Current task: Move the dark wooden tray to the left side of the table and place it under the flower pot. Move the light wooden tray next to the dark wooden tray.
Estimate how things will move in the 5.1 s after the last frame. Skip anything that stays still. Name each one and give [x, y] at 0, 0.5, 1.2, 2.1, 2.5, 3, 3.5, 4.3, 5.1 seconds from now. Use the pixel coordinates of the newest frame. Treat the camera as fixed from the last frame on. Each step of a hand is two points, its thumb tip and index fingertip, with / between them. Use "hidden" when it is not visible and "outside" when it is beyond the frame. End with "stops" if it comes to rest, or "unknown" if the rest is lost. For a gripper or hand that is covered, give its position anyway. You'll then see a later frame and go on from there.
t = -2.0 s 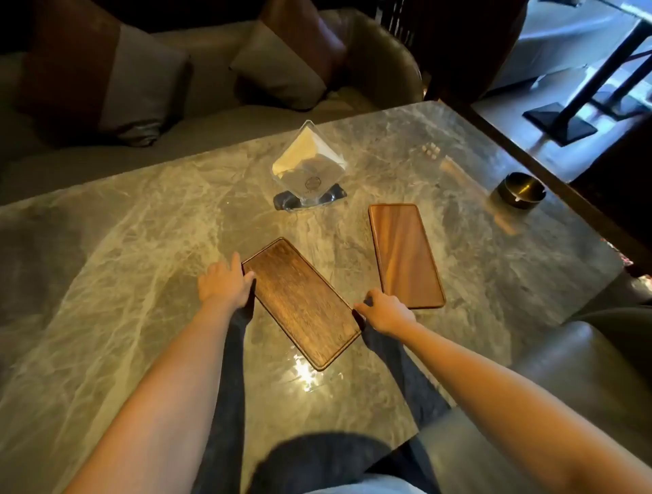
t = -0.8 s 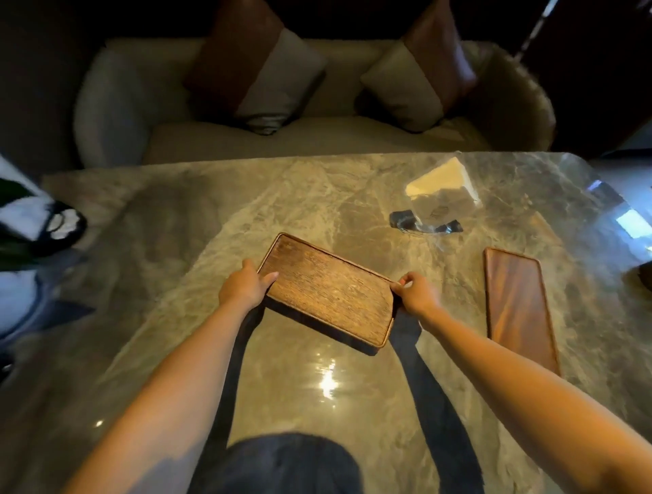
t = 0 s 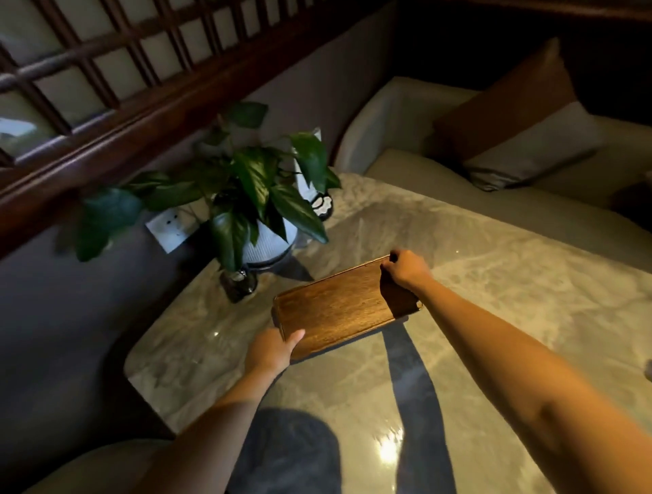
dark wooden tray: [344, 307] [310, 293] [298, 284] [305, 274] stops
light wooden tray: outside outside outside outside outside outside outside outside [496, 396]
left hand: [301, 327]/[288, 350] [285, 320]/[270, 345] [284, 310]/[267, 337] [326, 314]/[317, 283] [518, 340]/[511, 299] outside outside outside [483, 448]/[440, 402]
right hand: [382, 260]/[388, 264] [332, 243]/[343, 243] [314, 244]/[322, 239] [407, 276]/[420, 242] [603, 360]/[638, 325] outside outside outside [539, 361]/[576, 349]

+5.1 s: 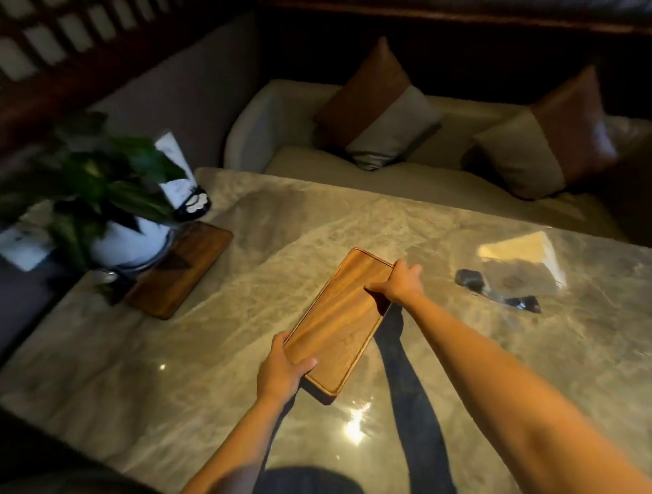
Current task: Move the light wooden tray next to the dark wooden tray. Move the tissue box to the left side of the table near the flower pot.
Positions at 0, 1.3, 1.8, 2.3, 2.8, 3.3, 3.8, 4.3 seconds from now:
light wooden tray: [339, 321] [227, 286] [225, 284] [236, 273] stops
clear acrylic tissue holder: [520, 269] [520, 269] [520, 269] [520, 269] [520, 269] [520, 269] [513, 272] [459, 289]
left hand: [320, 358]/[293, 336] [207, 318]/[185, 298] [197, 308]/[180, 304] [287, 262]/[274, 234] [445, 266]/[438, 224] [518, 278]/[521, 224] [499, 279]/[501, 238] [446, 298]/[440, 262]
right hand: [363, 285]/[395, 271] [242, 258]/[271, 244] [244, 254]/[268, 236] [309, 253]/[326, 217] [473, 267]/[505, 224] [548, 283]/[586, 242] [535, 287]/[553, 250] [481, 304]/[488, 271]

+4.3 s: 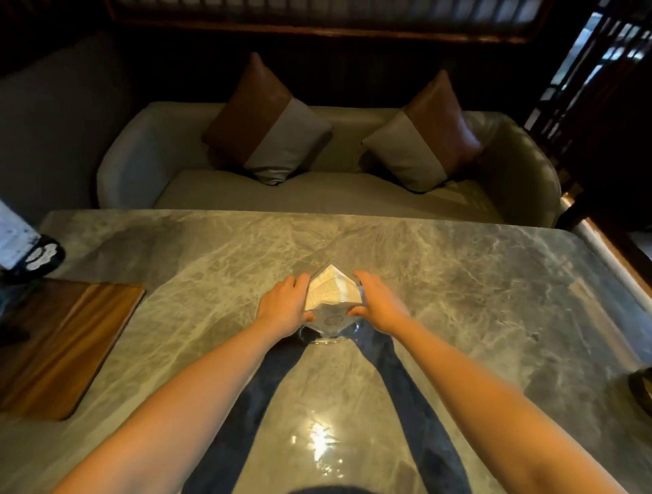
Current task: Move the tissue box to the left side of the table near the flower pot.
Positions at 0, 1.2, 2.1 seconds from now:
clear acrylic tissue holder: [332, 300] outside outside
left hand: [314, 314]/[306, 278] outside outside
right hand: [348, 313]/[354, 277] outside outside

